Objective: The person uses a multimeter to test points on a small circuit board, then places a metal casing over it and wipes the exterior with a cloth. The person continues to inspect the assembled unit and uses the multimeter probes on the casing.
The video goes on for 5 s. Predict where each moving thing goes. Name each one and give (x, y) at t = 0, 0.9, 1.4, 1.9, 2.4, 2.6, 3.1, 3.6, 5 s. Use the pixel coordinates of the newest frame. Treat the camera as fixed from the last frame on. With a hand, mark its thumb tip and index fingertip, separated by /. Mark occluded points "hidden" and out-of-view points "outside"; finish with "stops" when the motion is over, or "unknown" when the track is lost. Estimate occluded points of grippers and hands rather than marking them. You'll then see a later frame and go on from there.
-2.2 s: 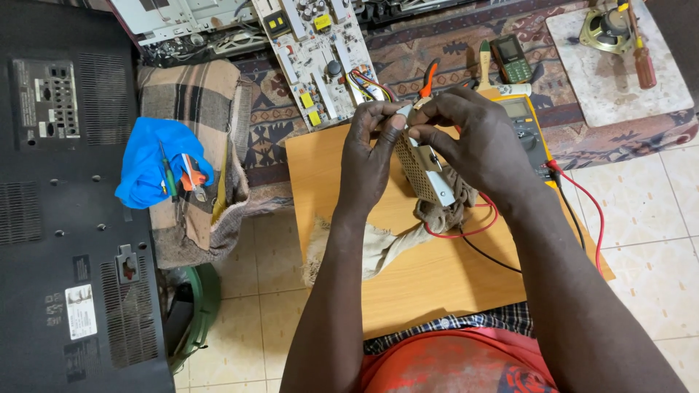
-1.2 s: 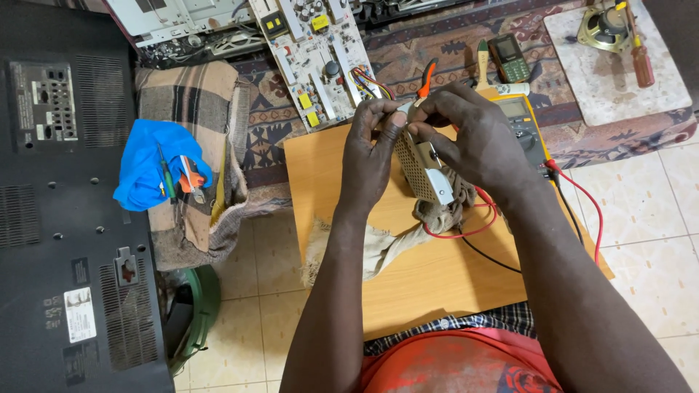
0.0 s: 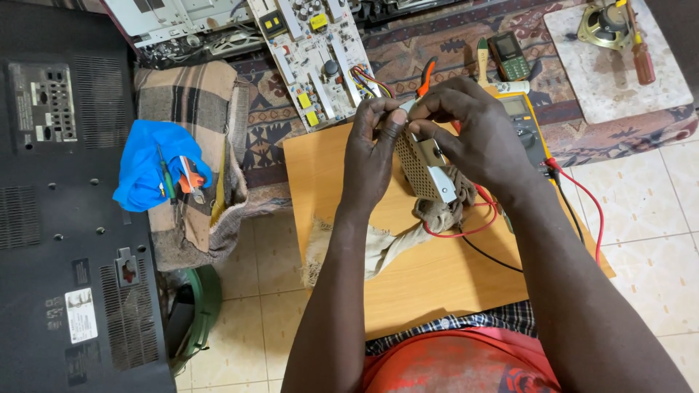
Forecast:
hard drive with metal bracket and wires: (425, 162) (425, 160) (428, 156) (388, 163) (390, 165) (391, 169) (402, 122) (371, 118) (381, 140)
left hand: (398, 115)/(399, 106) (398, 112)/(401, 106) (405, 115)/(402, 106) (357, 123)/(355, 121) (346, 132)/(354, 127) (338, 125)/(349, 114) (346, 133)/(365, 120) (330, 128)/(340, 117) (329, 146)/(392, 125)
right hand: (411, 127)/(417, 117) (419, 126)/(419, 116) (429, 110)/(431, 106) (404, 157)/(406, 148) (402, 145)/(401, 138) (403, 145)/(409, 159) (427, 111)/(431, 126) (422, 135)/(430, 163) (404, 155)/(409, 124)

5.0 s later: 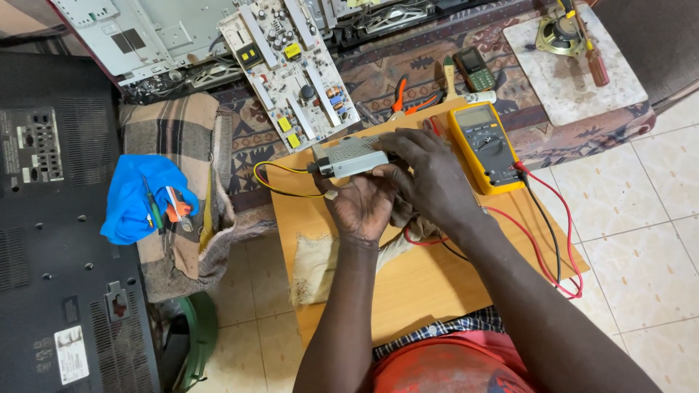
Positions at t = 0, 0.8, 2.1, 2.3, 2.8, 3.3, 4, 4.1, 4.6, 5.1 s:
left hand: (306, 166)/(365, 142) (316, 175)/(360, 147) (311, 174)/(358, 162) (310, 173)/(358, 163) (314, 176)/(358, 167) (314, 175)/(356, 150) (317, 177)/(358, 154) (318, 175)/(358, 152) (317, 173)/(360, 150) (328, 183)/(358, 163)
right hand: (375, 169)/(378, 141) (391, 166)/(395, 133) (503, 123)/(508, 128) (484, 125)/(488, 117) (412, 150)/(416, 142) (404, 150)/(407, 144) (401, 149)/(408, 147) (401, 150)/(407, 149) (403, 151)/(411, 151) (399, 151)/(403, 147)

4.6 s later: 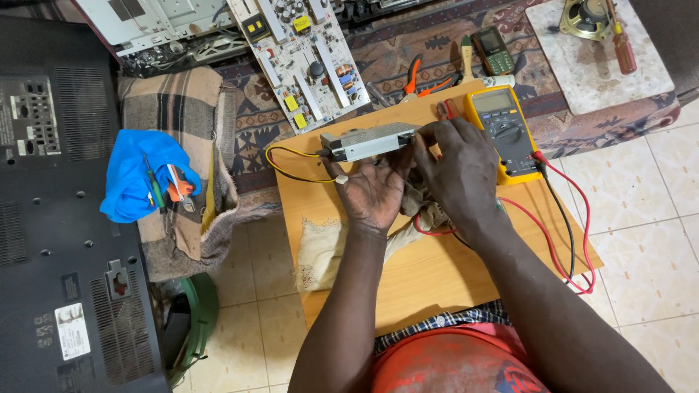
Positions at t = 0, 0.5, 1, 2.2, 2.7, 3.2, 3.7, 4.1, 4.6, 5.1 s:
left hand: (325, 157)/(369, 134) (334, 168)/(366, 147) (324, 156)/(369, 135) (327, 157)/(369, 139) (328, 156)/(371, 140) (329, 158)/(368, 132) (328, 155)/(373, 132) (330, 159)/(366, 133) (325, 154)/(369, 138) (324, 149)/(366, 148)
right hand: (417, 136)/(426, 137) (414, 136)/(417, 132) (419, 138)/(425, 133) (418, 137)/(425, 132) (420, 137)/(425, 133) (499, 116)/(504, 118) (515, 119)/(519, 121) (495, 105)/(502, 106) (393, 139)/(394, 130) (364, 155)/(367, 149)

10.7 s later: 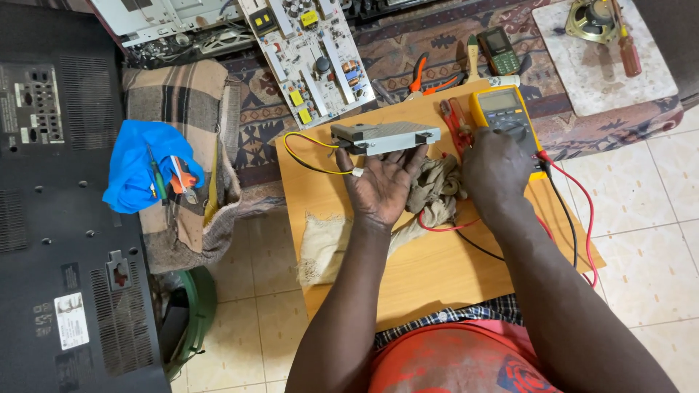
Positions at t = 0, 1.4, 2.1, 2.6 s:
long red-handled screwdriver: (461, 123) (510, 82) (574, 85) (552, 91)
right hand: (474, 154)/(480, 150) (509, 97)/(497, 100) (531, 95)/(534, 90) (503, 107)/(503, 96)

